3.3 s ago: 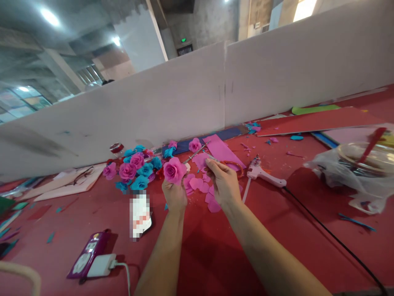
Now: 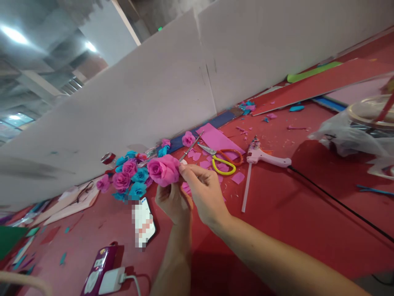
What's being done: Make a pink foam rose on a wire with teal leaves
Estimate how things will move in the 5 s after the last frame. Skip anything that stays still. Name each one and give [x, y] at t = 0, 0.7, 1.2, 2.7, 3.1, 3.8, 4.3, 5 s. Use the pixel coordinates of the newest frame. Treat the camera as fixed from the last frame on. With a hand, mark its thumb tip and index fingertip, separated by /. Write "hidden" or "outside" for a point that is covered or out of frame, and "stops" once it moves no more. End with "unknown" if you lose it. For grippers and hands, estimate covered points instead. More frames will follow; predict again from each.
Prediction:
pink foam rose on a wire: [163, 171] [170, 168] [170, 169] [171, 163] [174, 162] [162, 171] [166, 177] [173, 188]
pink foam petal: [175, 167] [183, 165] [184, 166] hidden hidden hidden hidden hidden
left hand: [180, 172]/[178, 172] [182, 175]/[185, 183] [182, 179]/[185, 191] [183, 175]/[183, 175] [183, 175]/[183, 175] unknown
right hand: [182, 169]/[175, 183] [177, 172]/[174, 168] [174, 179]/[171, 175] [182, 176]/[186, 173] [181, 170]/[189, 165] [174, 176]/[169, 168] [172, 190]/[171, 191] [174, 202]/[177, 199]

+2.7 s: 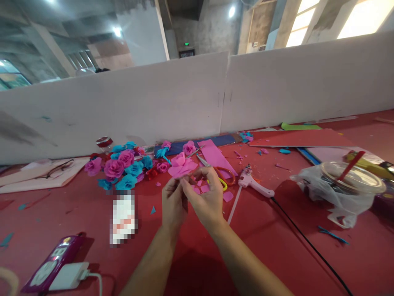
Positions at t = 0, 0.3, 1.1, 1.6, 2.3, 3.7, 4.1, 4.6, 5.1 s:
pink foam rose on a wire: [182, 166] [185, 166] [173, 171] [176, 177] [181, 189] [173, 205] [176, 197] [171, 193] [168, 192]
right hand: [189, 180]/[194, 179] [190, 175]/[198, 173] [184, 179]/[180, 170] [177, 191]/[177, 191] [176, 202]/[178, 200] [169, 207]/[168, 211] [171, 205]/[170, 207] [167, 208]/[167, 210] [164, 210]/[164, 211]

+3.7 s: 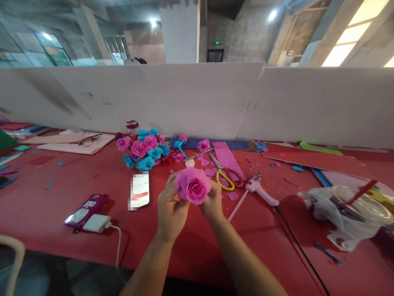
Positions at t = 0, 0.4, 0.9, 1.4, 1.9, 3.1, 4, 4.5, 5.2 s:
pink foam rose on a wire: [193, 186] [196, 181] [192, 177] [190, 175] [186, 163] [193, 159] [194, 164] stops
pink hot glue gun: [259, 188] [259, 188] [259, 188] [259, 188] [259, 188] [254, 183] [230, 171] [221, 178] [221, 178]
left hand: [195, 189]/[195, 178] [194, 187]/[195, 179] [186, 180]/[183, 174] [187, 180]/[186, 179] [185, 173]/[185, 180] [189, 170]/[191, 170] [193, 172]/[192, 173] [196, 173]/[196, 174] [195, 174]/[196, 174]
right hand: [189, 187]/[188, 190] [189, 186]/[188, 188] [187, 188]/[186, 189] [185, 188]/[184, 189] [185, 181]/[182, 180] [259, 197]/[259, 190] [225, 176]/[224, 179] [216, 185]/[216, 189] [215, 185]/[217, 191]

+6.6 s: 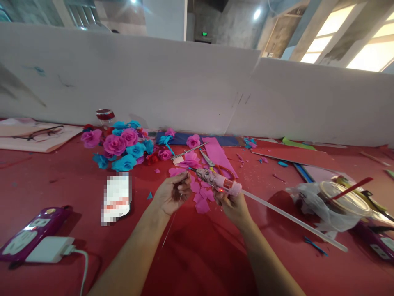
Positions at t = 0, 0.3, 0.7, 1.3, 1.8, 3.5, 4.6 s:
pink foam rose on a wire: [189, 162] [189, 162] [189, 161] [188, 160] [190, 162] [188, 161] [170, 153]
pink hot glue gun: [221, 182] [222, 181] [220, 182] [224, 181] [224, 183] [223, 183] [242, 168]
left hand: [186, 175]/[187, 176] [186, 174]/[188, 175] [185, 174]/[186, 175] [186, 173]/[185, 174] [190, 174]/[187, 175] [190, 174]/[188, 176] [177, 161]/[175, 168]
right hand: [215, 189]/[214, 193] [216, 188]/[215, 193] [215, 189]/[214, 194] [221, 188]/[217, 192] [221, 189]/[215, 192] [217, 191]/[217, 196] [246, 172]/[228, 179]

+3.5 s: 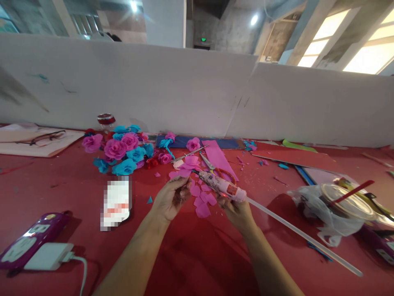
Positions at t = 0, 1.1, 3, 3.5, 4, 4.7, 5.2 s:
pink foam rose on a wire: [188, 164] [170, 158] [186, 165] [186, 162] [180, 159] [175, 167] [144, 157]
pink hot glue gun: [223, 187] [242, 171] [245, 176] [245, 174] [245, 172] [248, 173] [252, 176]
left hand: [190, 178]/[188, 180] [177, 165]/[175, 172] [195, 173]/[193, 179] [191, 172]/[191, 175] [182, 168]/[183, 171] [175, 168]/[175, 172] [158, 162]/[155, 169]
right hand: [218, 195]/[217, 200] [246, 176]/[229, 183] [245, 180]/[235, 184] unknown

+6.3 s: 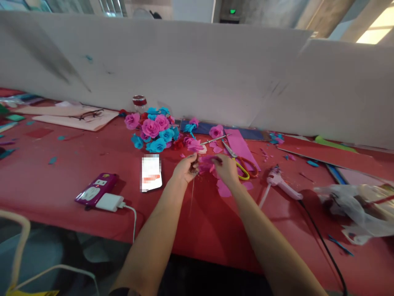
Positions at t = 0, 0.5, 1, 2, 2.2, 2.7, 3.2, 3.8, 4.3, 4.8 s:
pink foam rose on a wire: [191, 146] [193, 150] [194, 148] [182, 146] [176, 147] [196, 148] [195, 147] [195, 146] [222, 168] [232, 178]
pink hot glue gun: [279, 182] [279, 182] [279, 182] [279, 182] [279, 182] [279, 182] [279, 182] [279, 182] [278, 177] [310, 205]
pink foam petal: [207, 163] [214, 166] [213, 164] [202, 160] [196, 159] [215, 162] [216, 163] [217, 164] [235, 188] [236, 205]
right hand: [212, 161]/[210, 163] [214, 162]/[218, 170] [216, 161]/[217, 167] [218, 165]/[214, 158] [211, 170]/[209, 165] [221, 160]/[218, 164] [220, 163]/[218, 165] [226, 163]/[223, 165] [279, 184]/[278, 177] [299, 211]/[297, 213]

